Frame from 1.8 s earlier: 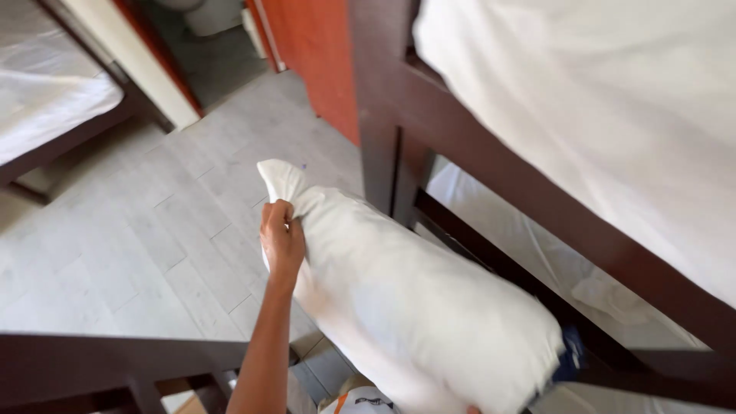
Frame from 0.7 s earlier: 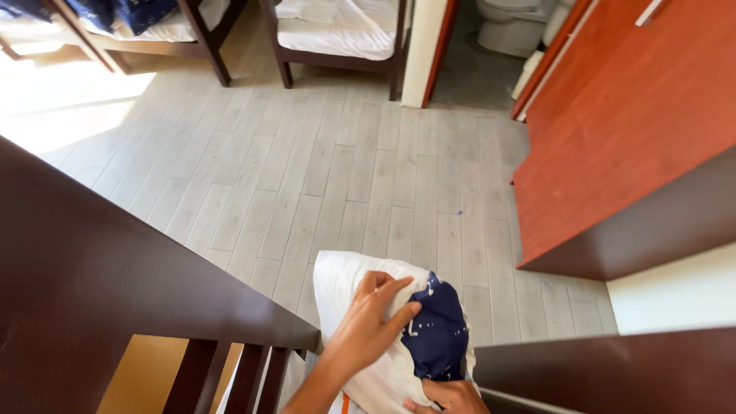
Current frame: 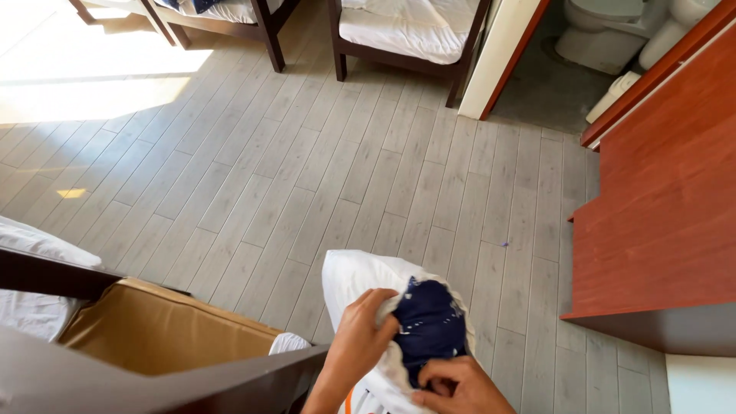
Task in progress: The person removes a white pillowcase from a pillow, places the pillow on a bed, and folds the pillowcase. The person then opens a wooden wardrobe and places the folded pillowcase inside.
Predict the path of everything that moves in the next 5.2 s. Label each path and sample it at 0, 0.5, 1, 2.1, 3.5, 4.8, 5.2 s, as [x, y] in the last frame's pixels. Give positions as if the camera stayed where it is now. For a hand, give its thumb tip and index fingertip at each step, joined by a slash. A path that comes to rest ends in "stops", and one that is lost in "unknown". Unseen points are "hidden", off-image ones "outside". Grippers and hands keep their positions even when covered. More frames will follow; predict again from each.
white pillowcase: [366, 297] [367, 257] [387, 194] [351, 130] [346, 171] [328, 191] [341, 192]
navy patterned pillow: [429, 328] [407, 281] [433, 227] [402, 124] [429, 141] [409, 156] [425, 180]
left hand: [390, 321]/[395, 297] [354, 239]/[368, 238] [373, 173]/[374, 182] [376, 164]/[349, 148] [371, 150]/[355, 144] [362, 167]/[358, 182] [377, 162]/[388, 166]
right hand: [419, 391]/[430, 391] [414, 291]/[411, 270] [439, 231]/[443, 219] [422, 68]/[418, 72] [395, 142]/[392, 139] [399, 187]/[396, 173] [431, 128]/[453, 121]

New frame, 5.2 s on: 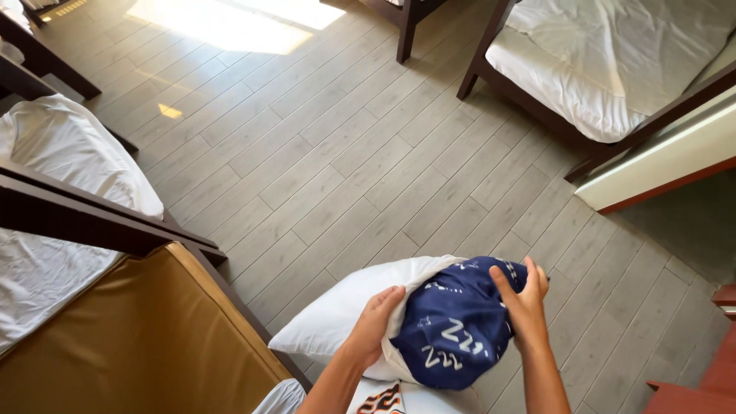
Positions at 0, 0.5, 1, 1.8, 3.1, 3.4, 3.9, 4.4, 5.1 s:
white pillowcase: [345, 308] [328, 284] [383, 216] [283, 283] [346, 218] [302, 270] [307, 271] [363, 292] [300, 259]
navy patterned pillow: [454, 322] [431, 311] [432, 327] [383, 325] [381, 319] [414, 331] [386, 291] [435, 314] [409, 302]
left hand: [402, 290]/[415, 298] [387, 289]/[387, 286] [375, 285]/[371, 261] [318, 282]/[330, 288] [327, 297]/[343, 299] [340, 294]/[370, 297] [322, 280]/[341, 265] [346, 317]/[356, 322] [317, 279]/[329, 283]
right hand: [490, 270]/[527, 259] [463, 282]/[468, 254] [436, 329]/[405, 310] [405, 347]/[386, 329] [406, 276]/[412, 265] [466, 310]/[498, 284] [393, 334]/[408, 308] [411, 315]/[424, 297] [447, 300]/[433, 292]

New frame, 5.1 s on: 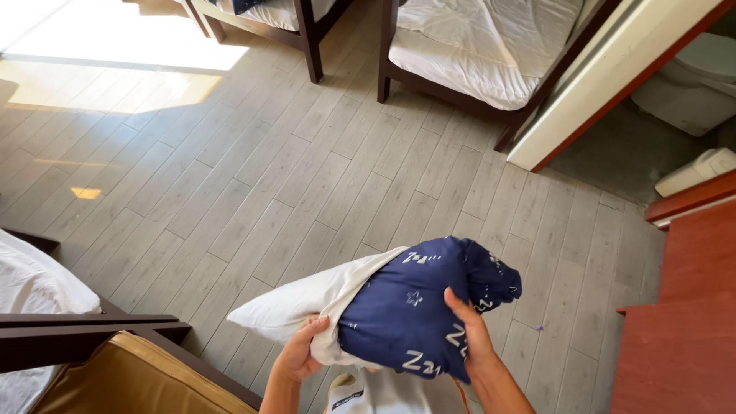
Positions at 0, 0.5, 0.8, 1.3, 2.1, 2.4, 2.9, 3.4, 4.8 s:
white pillowcase: [301, 305] [352, 295] [354, 307] [304, 332] [308, 329] [304, 340] [296, 339] [361, 300] [340, 282]
navy patterned pillow: [416, 308] [412, 313] [431, 319] [454, 324] [451, 355] [444, 354] [428, 351] [450, 370] [443, 362]
left hand: [324, 318]/[335, 318] [340, 311]/[340, 299] [355, 303]/[369, 309] [409, 367]/[406, 384] [364, 323]/[359, 316] [375, 335]/[366, 334] [350, 324]/[361, 324] [378, 329]/[368, 317] [353, 314]/[365, 305]
right hand: [449, 294]/[434, 292] [403, 353]/[396, 315] [459, 353]/[452, 313] [447, 296]/[456, 238] [406, 367]/[403, 356] [394, 386]/[389, 371] [410, 386]/[402, 338] outside [400, 353]/[408, 342]

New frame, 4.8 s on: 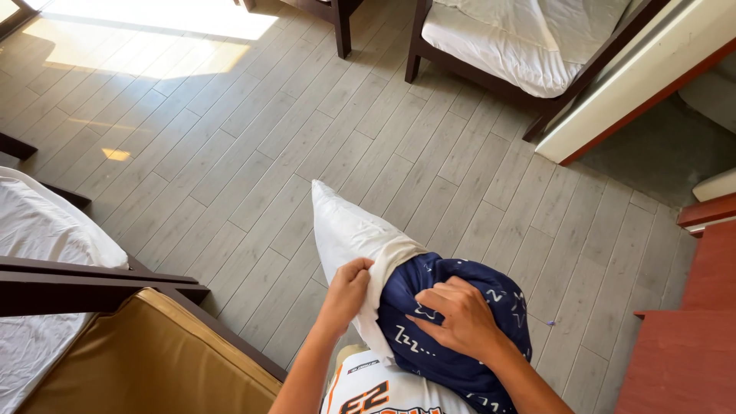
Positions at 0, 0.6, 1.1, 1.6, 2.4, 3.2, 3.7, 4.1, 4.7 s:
white pillowcase: [357, 244] [292, 287] [293, 306] [311, 308] [300, 317] [323, 260] [308, 267] [314, 293] [316, 291]
navy patterned pillow: [454, 328] [430, 325] [439, 314] [449, 326] [439, 316] [459, 308] [443, 328] [448, 334] [468, 294]
left hand: [367, 276]/[379, 269] [356, 278]/[352, 282] [349, 301]/[367, 299] [369, 297]/[374, 305] [376, 295]/[373, 297] [392, 287]/[381, 259] [352, 281]/[355, 286] [373, 302]/[364, 297] [366, 305]/[383, 296]
right hand: [412, 316]/[421, 305] [401, 338]/[403, 331] [403, 325]/[410, 284] [402, 332]/[401, 321] [423, 271]/[423, 277] [399, 323]/[404, 316] [418, 307]/[423, 275] [383, 355]/[396, 351] [413, 311]/[426, 253]

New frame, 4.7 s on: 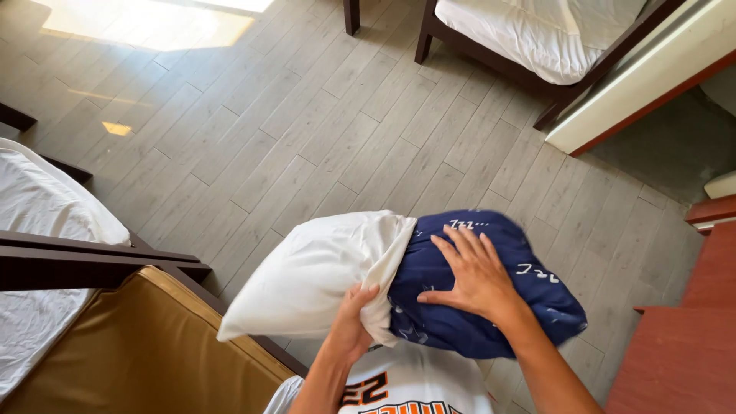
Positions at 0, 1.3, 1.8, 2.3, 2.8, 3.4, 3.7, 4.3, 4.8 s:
white pillowcase: [322, 274] [330, 257] [328, 248] [313, 274] [328, 242] [385, 219] [350, 255] [324, 270] [334, 267]
navy patterned pillow: [477, 285] [464, 317] [466, 313] [466, 320] [487, 301] [520, 294] [494, 299] [488, 310] [485, 325]
left hand: [373, 290]/[390, 282] [385, 291]/[361, 303] [352, 274]/[363, 257] [377, 274]/[371, 275] [355, 290]/[375, 279] [400, 286]/[400, 257] [370, 285]/[369, 290] [380, 265]/[387, 263] [388, 296]/[374, 288]
right hand: [420, 299]/[436, 241] [425, 277]/[439, 256] [426, 313]/[442, 301] [403, 353]/[416, 340] [445, 266]/[464, 222] [430, 300]/[441, 296] [435, 323]/[442, 317] [415, 336]/[429, 312] [412, 317]/[424, 296]

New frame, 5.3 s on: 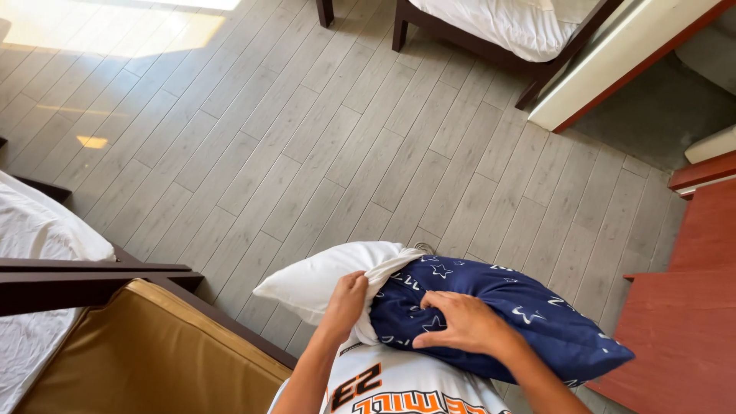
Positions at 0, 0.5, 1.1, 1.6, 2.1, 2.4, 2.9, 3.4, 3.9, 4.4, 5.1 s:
white pillowcase: [328, 278] [322, 267] [353, 231] [320, 259] [320, 276] [313, 262] [347, 290] [339, 270] [350, 228] [320, 255] [315, 250]
navy patterned pillow: [485, 316] [443, 316] [490, 295] [474, 296] [477, 297] [490, 318] [498, 324] [469, 321] [485, 289] [474, 291] [496, 310]
left hand: [363, 279]/[367, 277] [354, 307]/[360, 312] [353, 283]/[362, 274] [377, 273]/[373, 260] [357, 283]/[366, 289] [372, 291]/[363, 266] [370, 295]/[379, 295] [365, 304]/[355, 307] [348, 288]/[355, 271] [351, 261]/[354, 251] [364, 279]/[357, 253]
right hand: [415, 336]/[427, 308] [421, 256]/[429, 262] [421, 295]/[442, 304] [399, 319]/[415, 319] [409, 310]/[425, 269] [407, 311]/[418, 298] [449, 325]/[463, 308] [432, 254]/[443, 259] [434, 268]/[453, 260] [409, 317]/[425, 306] [386, 300]/[404, 294]

